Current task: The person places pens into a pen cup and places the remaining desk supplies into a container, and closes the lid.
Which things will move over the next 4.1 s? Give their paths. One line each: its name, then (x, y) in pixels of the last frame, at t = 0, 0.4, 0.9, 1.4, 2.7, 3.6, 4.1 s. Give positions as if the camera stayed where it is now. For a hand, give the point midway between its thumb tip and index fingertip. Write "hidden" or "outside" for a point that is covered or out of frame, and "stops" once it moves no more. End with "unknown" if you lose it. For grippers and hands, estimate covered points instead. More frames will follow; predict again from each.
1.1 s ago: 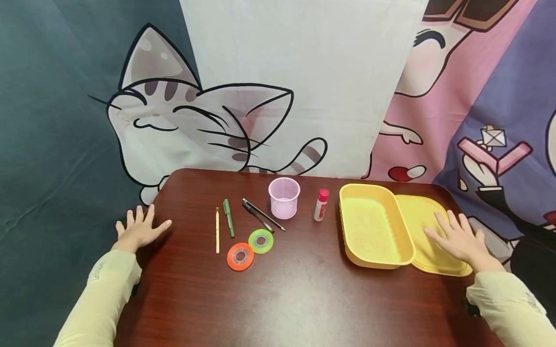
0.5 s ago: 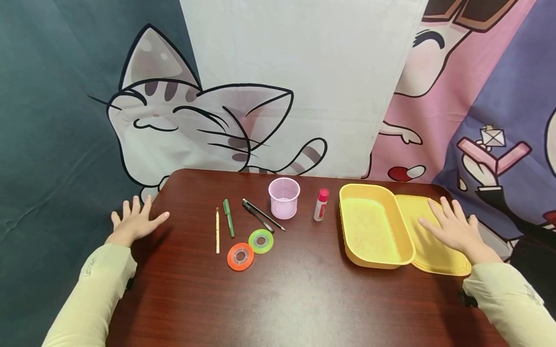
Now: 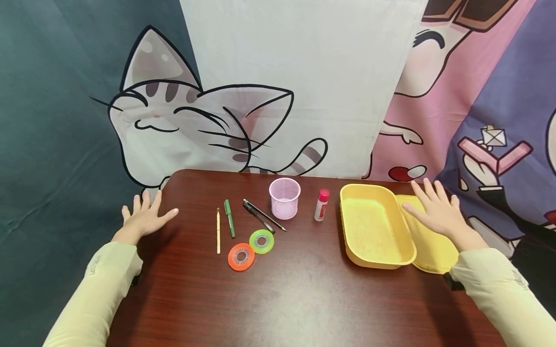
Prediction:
left hand: (165, 201) (173, 198) (192, 196) (200, 201) (214, 207) (218, 210) (218, 211)
right hand: (411, 193) (390, 181) (356, 171) (329, 168) (290, 189) stops

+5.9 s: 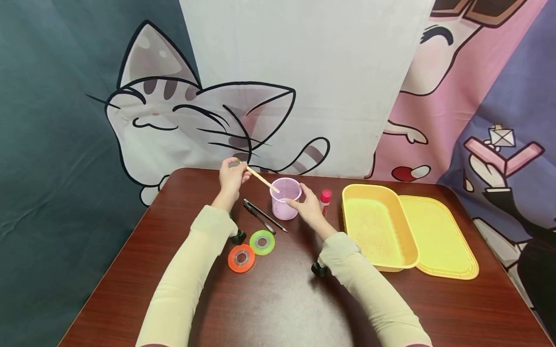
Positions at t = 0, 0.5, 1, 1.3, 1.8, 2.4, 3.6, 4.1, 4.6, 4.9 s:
yellow pencil: (260, 177) (271, 179) (275, 185) (278, 189) (280, 191) stops
left hand: (241, 160) (253, 160) (265, 167) (269, 171) (273, 174) (263, 172) (227, 192) (225, 198) (228, 201) (229, 203)

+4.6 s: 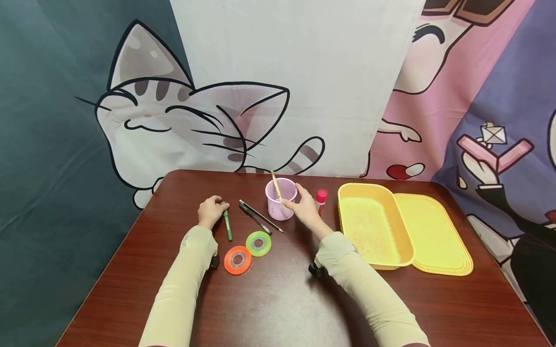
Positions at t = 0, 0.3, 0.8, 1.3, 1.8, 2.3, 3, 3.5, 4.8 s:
green pen: (227, 222) (227, 222) (227, 218) (230, 202) (241, 178) (256, 173) (268, 182) (271, 186) (277, 188)
left hand: (223, 202) (224, 204) (224, 198) (224, 180) (227, 158) (240, 152) (257, 162) (265, 171) (261, 176)

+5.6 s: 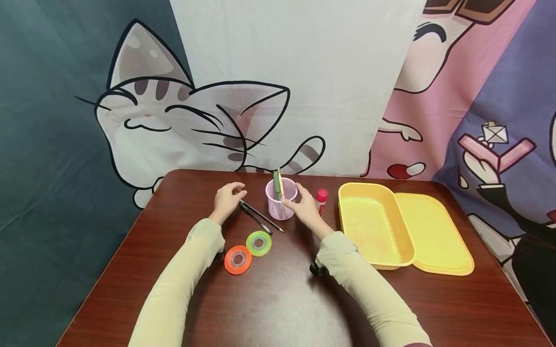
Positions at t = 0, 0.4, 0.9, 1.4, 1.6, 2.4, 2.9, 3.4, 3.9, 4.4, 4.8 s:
black and clear pen: (256, 219) (256, 219) (256, 219) (256, 219) (255, 219) (255, 218) (254, 219) (251, 212) (242, 193) (251, 173) (259, 179)
left hand: (244, 189) (243, 199) (242, 207) (244, 209) (243, 210) (237, 216) (234, 218) (229, 212) (219, 194) (225, 175) (237, 167)

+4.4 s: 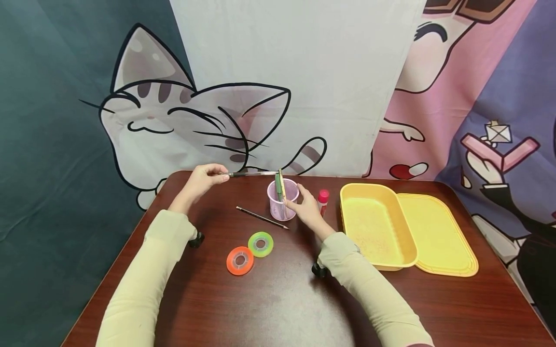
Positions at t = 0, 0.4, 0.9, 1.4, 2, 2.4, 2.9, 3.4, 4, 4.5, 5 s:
black and clear pen: (252, 173) (260, 180) (271, 188) (273, 194) stops
left hand: (227, 176) (238, 168) (255, 171) (264, 178) (269, 179) (268, 177) (258, 182) (246, 196) (242, 208) (241, 212) (239, 213)

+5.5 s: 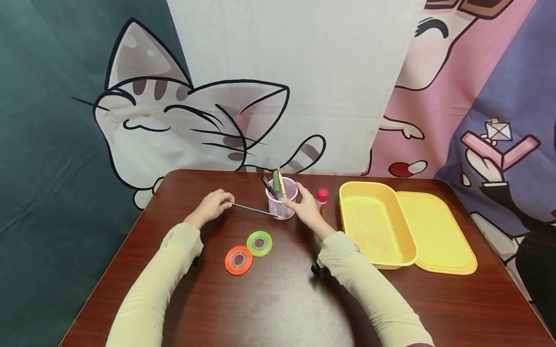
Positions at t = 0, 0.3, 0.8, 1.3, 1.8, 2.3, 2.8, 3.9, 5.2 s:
dark patterned pencil: (254, 209) (245, 201) (242, 187) (250, 179) (256, 180) (261, 184) (265, 187) stops
left hand: (230, 205) (221, 197) (214, 184) (220, 174) (229, 172) (239, 171) (247, 170) (259, 172) (243, 181)

